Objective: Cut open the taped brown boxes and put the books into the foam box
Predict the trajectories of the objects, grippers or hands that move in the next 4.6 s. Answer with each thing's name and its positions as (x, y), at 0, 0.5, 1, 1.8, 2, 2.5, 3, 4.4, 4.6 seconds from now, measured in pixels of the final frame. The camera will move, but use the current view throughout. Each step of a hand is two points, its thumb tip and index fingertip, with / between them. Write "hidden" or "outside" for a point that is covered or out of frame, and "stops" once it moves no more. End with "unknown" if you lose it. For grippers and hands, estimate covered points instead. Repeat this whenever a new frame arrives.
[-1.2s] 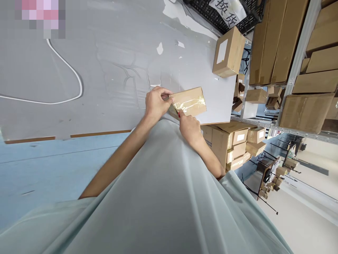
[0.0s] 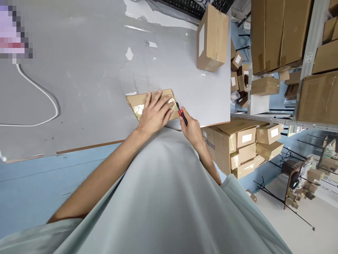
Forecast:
taped brown cardboard box: (153, 106) (151, 107) (151, 108) (154, 110) (146, 111) (132, 114) (144, 109) stops
red and black utility knife: (182, 115) (179, 111) (179, 111) (183, 125) (188, 125) (172, 113) (175, 106) (165, 112) (186, 110)
left hand: (174, 111)/(177, 105) (173, 111)/(177, 105) (173, 111)/(178, 108) (174, 113)/(177, 110) (164, 115)/(167, 108) (124, 126)/(113, 113) (130, 121)/(119, 108) (130, 121)/(121, 105) (129, 121)/(120, 104)
right hand: (181, 117)/(180, 106) (179, 114)/(179, 104) (177, 117)/(180, 103) (182, 129)/(185, 118) (183, 122)/(183, 116) (165, 108)/(168, 112) (169, 108)/(171, 107) (146, 118)/(149, 116) (177, 110)/(176, 111)

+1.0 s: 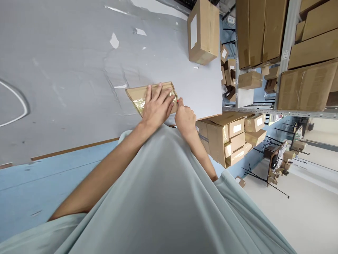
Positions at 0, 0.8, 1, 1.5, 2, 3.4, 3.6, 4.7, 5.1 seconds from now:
taped brown cardboard box: (152, 100) (155, 102) (147, 103) (129, 107) (141, 103) (140, 103) (141, 103) (167, 98) (168, 98)
red and black utility knife: (178, 103) (184, 116) (189, 116) (169, 106) (173, 98) (164, 104) (184, 102) (186, 98) (188, 98)
left hand: (175, 102)/(178, 100) (176, 104)/(176, 102) (166, 106)/(166, 101) (126, 118)/(109, 105) (126, 115)/(111, 102) (126, 115)/(113, 98) (126, 114)/(112, 98) (153, 107)/(144, 93) (152, 106)/(149, 86)
right hand: (178, 109)/(179, 96) (184, 120)/(185, 110) (186, 113)/(184, 108) (161, 101)/(164, 106) (168, 100)/(168, 100) (144, 112)/(146, 110) (175, 103)/(174, 104) (185, 100)/(185, 92) (185, 101)/(185, 94)

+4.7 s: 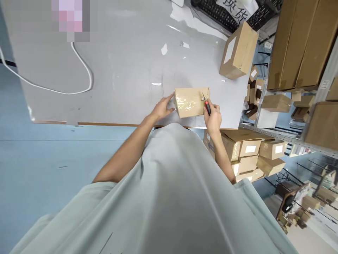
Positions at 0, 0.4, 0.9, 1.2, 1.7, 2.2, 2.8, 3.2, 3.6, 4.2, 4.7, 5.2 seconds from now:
red and black utility knife: (208, 106) (209, 106) (198, 107) (185, 110) (179, 107) (180, 105) (178, 105) (178, 112) (178, 121) (212, 115) (209, 109) (209, 108)
left hand: (176, 107)/(174, 94) (176, 106)/(179, 89) (175, 104)/(179, 87) (176, 92)/(179, 90) (177, 93)/(179, 93) (177, 92)/(178, 91) (177, 93)/(178, 91) (177, 93)/(180, 92) (175, 92)/(180, 90) (205, 107)/(208, 103) (202, 107)/(205, 104) (206, 115)/(207, 105)
right hand: (206, 107)/(208, 100) (206, 108)/(207, 102) (195, 110)/(198, 100) (183, 113)/(186, 104) (177, 113)/(184, 104) (177, 110)/(183, 102) (179, 112)/(184, 102) unknown

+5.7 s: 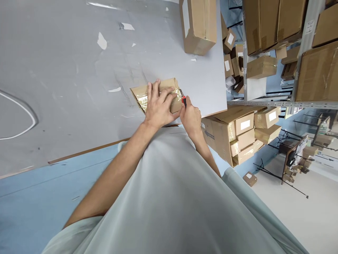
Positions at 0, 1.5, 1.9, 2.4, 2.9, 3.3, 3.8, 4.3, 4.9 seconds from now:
taped brown cardboard box: (157, 97) (162, 100) (150, 107) (130, 108) (129, 104) (128, 107) (121, 110) stops
red and black utility knife: (184, 101) (188, 110) (199, 106) (171, 106) (165, 105) (127, 109) (182, 103) (179, 101) (170, 107)
left hand: (184, 109)/(180, 97) (184, 112)/(181, 102) (164, 116)/(153, 96) (111, 124)/(95, 114) (101, 114)/(100, 114) (103, 121)/(104, 121) (91, 124)/(94, 121) (114, 116)/(110, 111) (141, 101)/(144, 103)
right hand: (182, 105)/(186, 97) (190, 113)/(189, 110) (196, 104)/(193, 105) (160, 106)/(166, 107) (157, 105)/(162, 108) (121, 115)/(127, 111) (175, 98)/(177, 101) (173, 97)/(177, 101) (167, 106)/(164, 108)

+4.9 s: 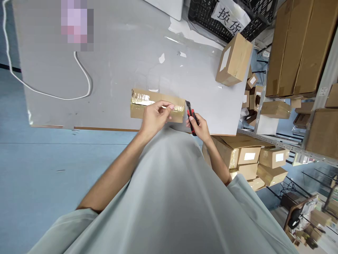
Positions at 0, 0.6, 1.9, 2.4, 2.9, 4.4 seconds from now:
taped brown cardboard box: (157, 107) (164, 108) (166, 110) (165, 108) (161, 109) (160, 107)
red and black utility knife: (192, 117) (205, 121) stops
left hand: (174, 106)/(174, 108) (141, 105)/(143, 105) (138, 116)/(135, 111) (131, 125)/(130, 124) (150, 116)/(148, 108) (167, 116)/(167, 111)
right hand: (190, 116)/(186, 117) (191, 109)/(191, 103) (170, 109)/(169, 100) (172, 92)/(177, 95) (164, 113)/(166, 114) (187, 122)/(183, 117)

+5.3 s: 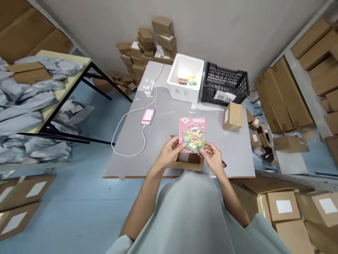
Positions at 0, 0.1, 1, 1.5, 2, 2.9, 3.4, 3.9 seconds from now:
pink picture book with yellow back: (192, 135) (190, 131) (183, 135) (180, 131) (159, 143) (140, 147) (142, 143) (152, 146)
left hand: (189, 143)/(188, 141) (187, 139)/(186, 138) (172, 142)/(178, 138) (173, 148)/(177, 142) (139, 149)/(150, 139) (125, 156)/(134, 141) (123, 157)/(141, 149) (124, 161)/(140, 158)
right hand: (200, 149)/(201, 145) (198, 144)/(199, 142) (194, 139)/(192, 131) (171, 151)/(178, 137) (160, 150)/(165, 146) (139, 155)/(148, 148) (147, 150)/(160, 138) (150, 153)/(160, 155)

